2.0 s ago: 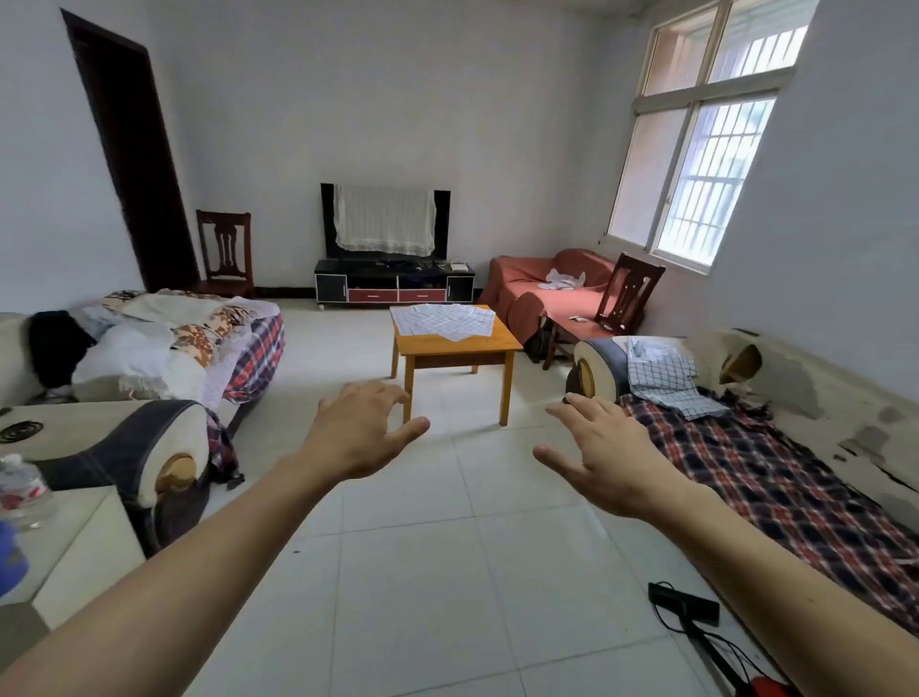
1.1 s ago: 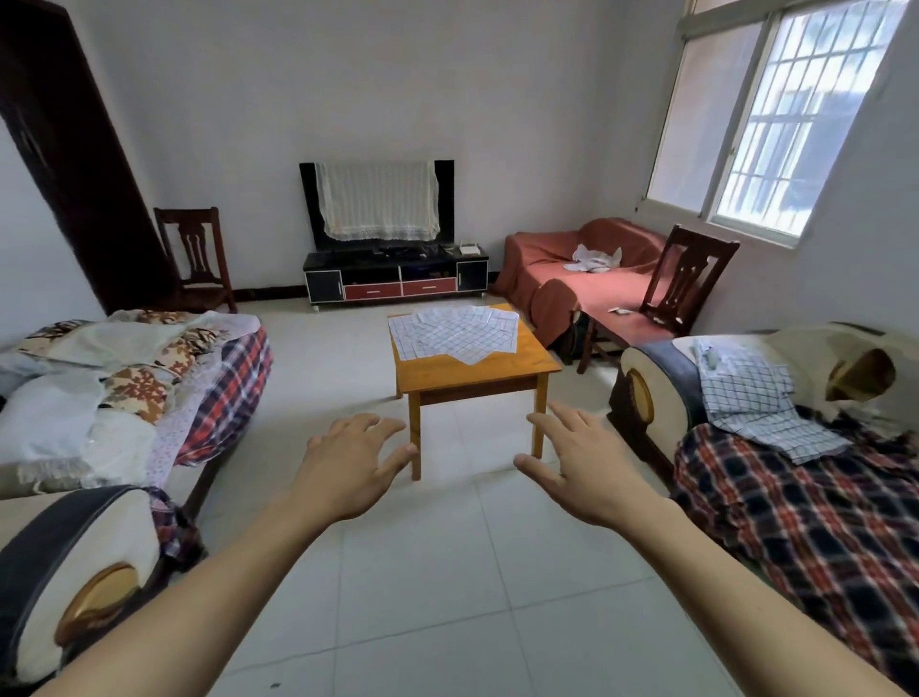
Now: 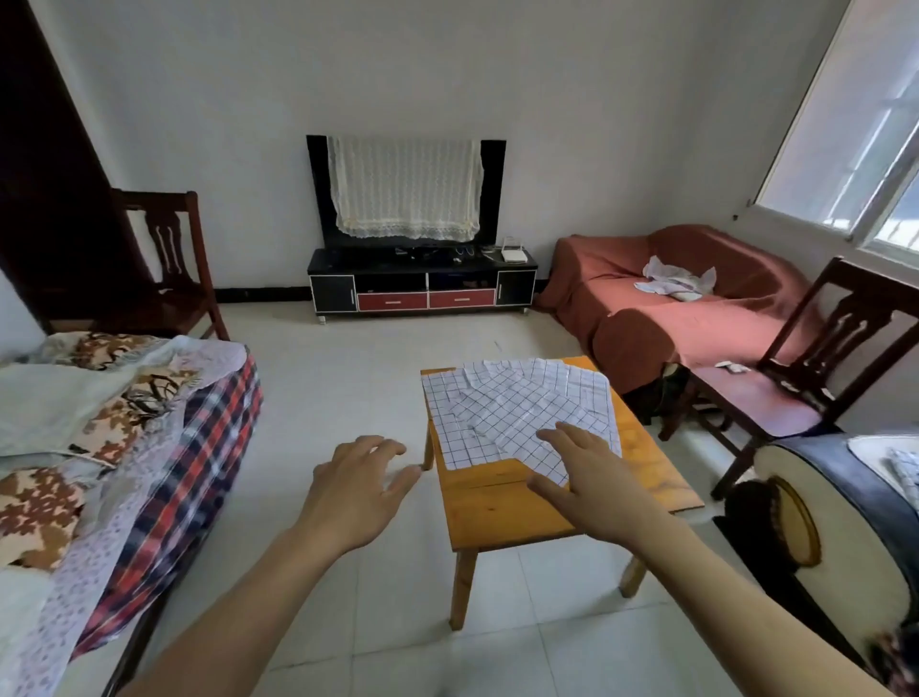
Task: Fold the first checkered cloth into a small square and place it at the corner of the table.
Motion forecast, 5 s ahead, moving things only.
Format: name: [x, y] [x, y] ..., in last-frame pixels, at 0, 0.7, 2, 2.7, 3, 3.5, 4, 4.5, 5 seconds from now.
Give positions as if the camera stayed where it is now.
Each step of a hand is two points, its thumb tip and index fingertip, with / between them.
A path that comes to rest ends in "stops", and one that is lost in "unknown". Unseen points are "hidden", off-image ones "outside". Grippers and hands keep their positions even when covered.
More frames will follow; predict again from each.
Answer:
left hand: [417, 463]/[405, 443] [391, 316]/[388, 312] [482, 278]/[492, 282] [485, 290]/[495, 294] [489, 306]/[499, 312] [492, 347]/[503, 355] [485, 368]/[501, 382] [495, 372]/[500, 372] [503, 358]/[506, 356]
right hand: [527, 471]/[538, 424] [439, 320]/[454, 308] [491, 301]/[511, 310] [475, 307]/[486, 321] [466, 325]/[474, 340] [466, 366]/[472, 378] [453, 391]/[467, 402] [460, 388]/[469, 401] [456, 396]/[469, 393]

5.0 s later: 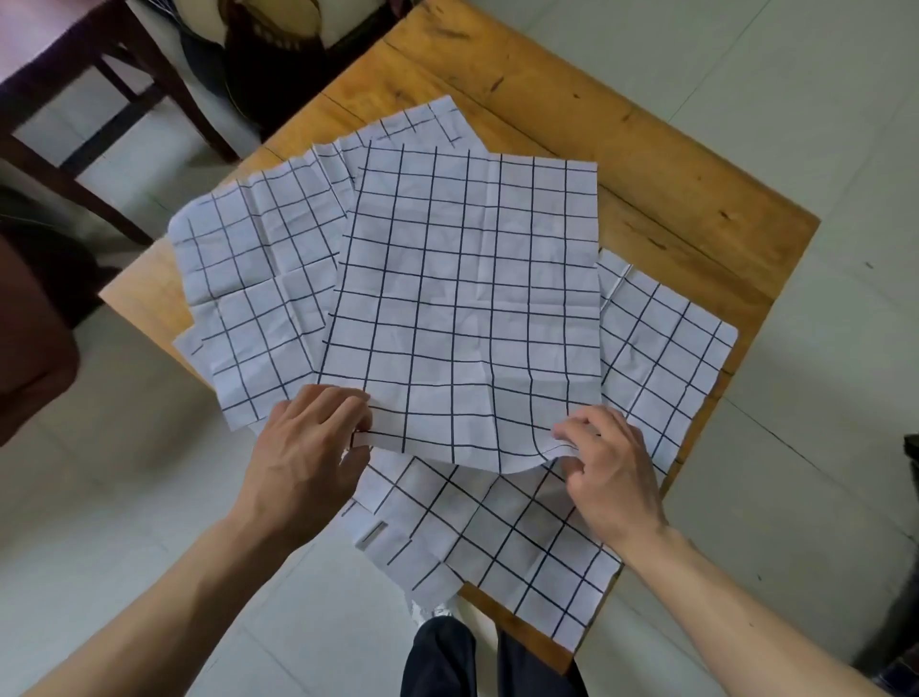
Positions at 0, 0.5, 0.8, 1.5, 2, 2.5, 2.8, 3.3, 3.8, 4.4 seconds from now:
left hand: [361, 449]/[359, 434] [308, 514]/[314, 508] [294, 613]/[295, 603] [349, 332]/[345, 334] [383, 371]/[372, 337] [338, 410]/[314, 378] [340, 397]/[334, 386] [342, 357]/[333, 322] [355, 351]/[342, 310] [418, 414]/[408, 365]
right hand: [582, 467]/[557, 436] [619, 506]/[612, 497] [682, 560]/[685, 549] [611, 335]/[603, 332] [592, 366]/[590, 342] [493, 435]/[490, 389] [466, 426]/[468, 378] [470, 395]/[481, 351] [496, 349]/[510, 305] [482, 411]/[494, 360]

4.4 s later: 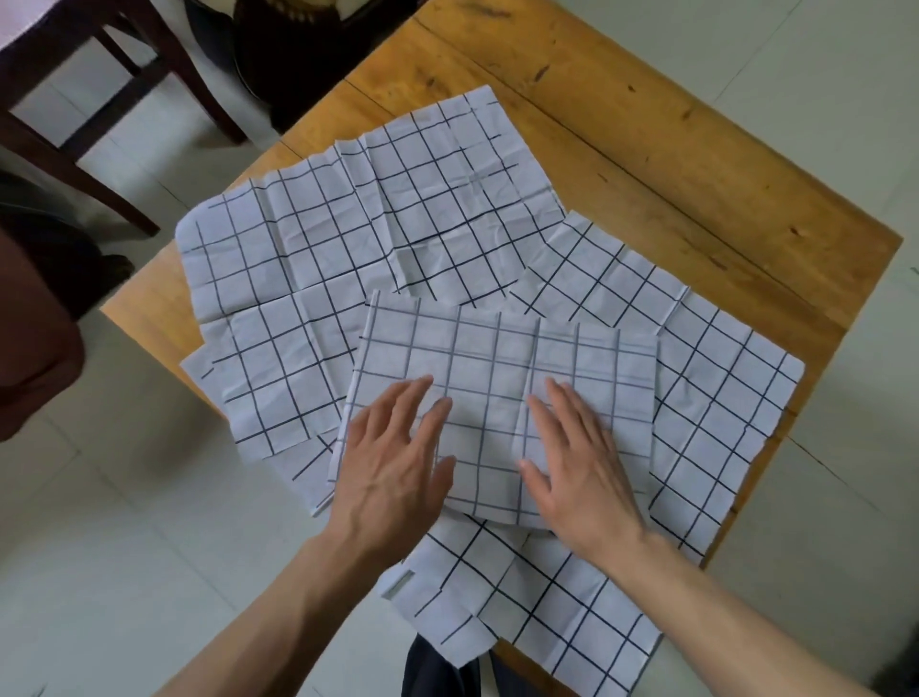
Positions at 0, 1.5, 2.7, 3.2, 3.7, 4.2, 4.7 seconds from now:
left hand: [452, 459]/[441, 400] [432, 493]/[425, 433] [471, 479]/[463, 413] [427, 525]/[429, 453] [365, 492]/[387, 459] [437, 515]/[447, 517] [452, 527]/[462, 496]
right hand: [522, 454]/[535, 395] [507, 506]/[521, 439] [529, 493]/[546, 425] [566, 499]/[578, 434] [523, 530]/[534, 445] [493, 545]/[494, 479] [637, 503]/[588, 486]

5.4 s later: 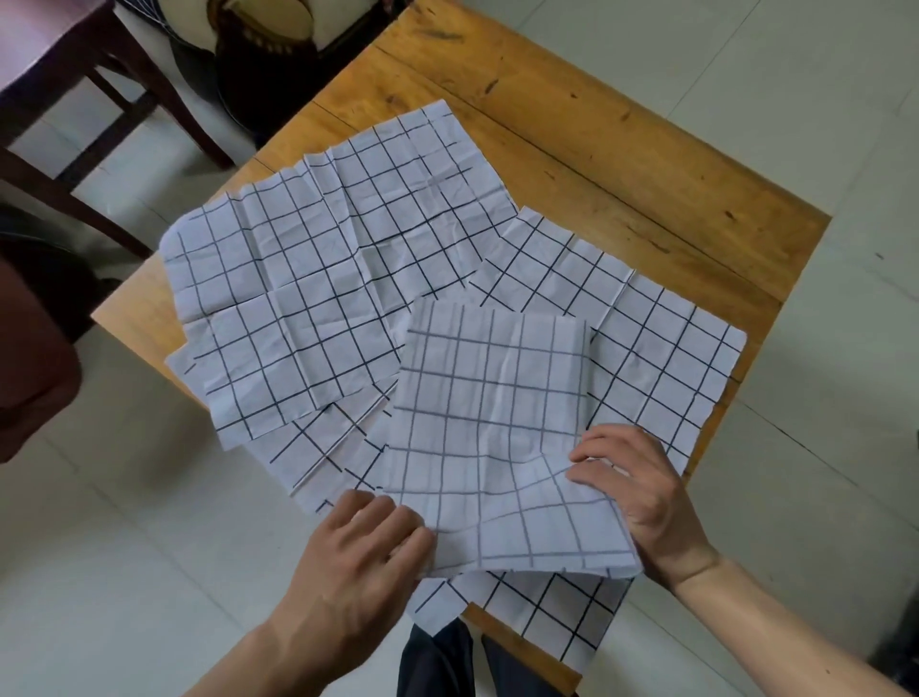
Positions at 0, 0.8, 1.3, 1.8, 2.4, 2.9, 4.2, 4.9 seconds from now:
white checkered cloth: [495, 438] [495, 438] [495, 438] [495, 438] [495, 438] [495, 438] [498, 392] [500, 391]
left hand: [409, 536]/[409, 555] [445, 467]/[435, 432] [456, 421]/[410, 380] [428, 421]/[402, 444] [413, 413]/[406, 440] [409, 417]/[403, 442] [492, 450]/[480, 394] [464, 415]/[458, 363]
right hand: [584, 464]/[576, 469] [596, 437]/[595, 443] [582, 386]/[587, 394] [592, 419]/[601, 432] [590, 425]/[604, 440] [588, 423]/[595, 436] [550, 454]/[561, 396] [550, 434]/[543, 374]

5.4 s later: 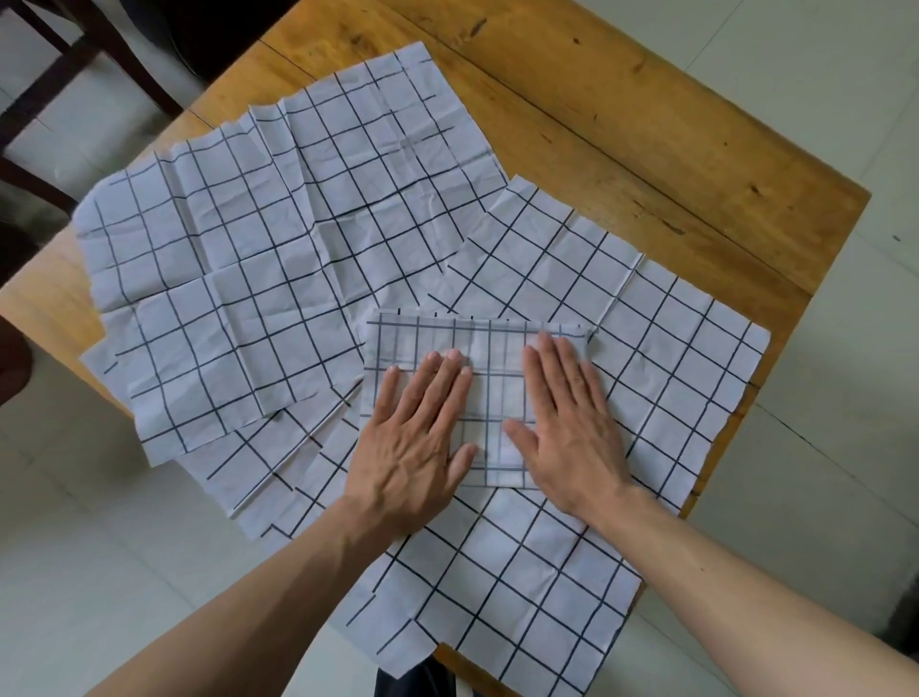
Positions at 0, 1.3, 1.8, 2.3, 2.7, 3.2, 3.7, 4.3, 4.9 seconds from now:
white checkered cloth: [480, 401] [475, 402] [475, 405] [517, 432] [499, 457] [475, 488] [479, 461] [482, 423] [488, 425]
left hand: [474, 438]/[459, 367] [425, 491]/[437, 432] [380, 459]/[385, 459] [430, 506]/[442, 465] [393, 500]/[406, 496] [394, 554]/[414, 548] [404, 510]/[419, 482] [413, 436]/[397, 456] [419, 437]/[400, 403]
right hand: [509, 416]/[538, 348] [488, 476]/[495, 400] [469, 496]/[486, 405] [548, 480]/[520, 481] [565, 480]/[555, 484] [577, 509]/[551, 479] [556, 497]/[547, 479] [558, 463]/[571, 492] [563, 470]/[566, 444]

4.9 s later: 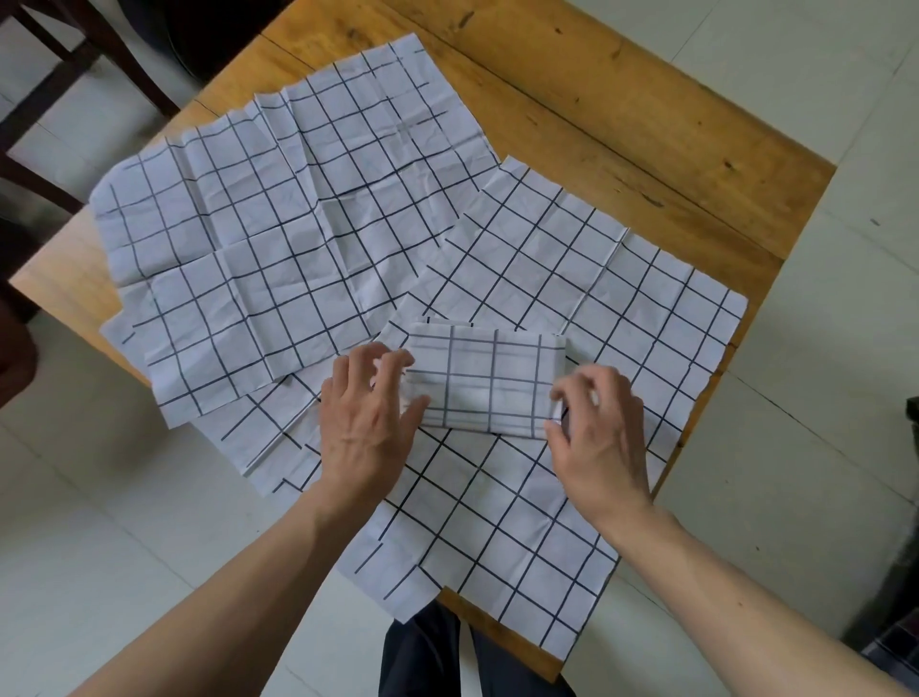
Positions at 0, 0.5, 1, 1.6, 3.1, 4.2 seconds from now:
white checkered cloth: [484, 381] [484, 381] [488, 379] [494, 377] [523, 357] hidden
left hand: [420, 398]/[401, 365] [433, 409]/[458, 364] [465, 396]/[450, 325] [488, 407]/[486, 344] [414, 321]/[405, 323] unknown
right hand: [555, 424]/[557, 399] [495, 405]/[488, 349] [510, 411]/[536, 346] [492, 411]/[544, 343] [640, 347]/[650, 355] unknown

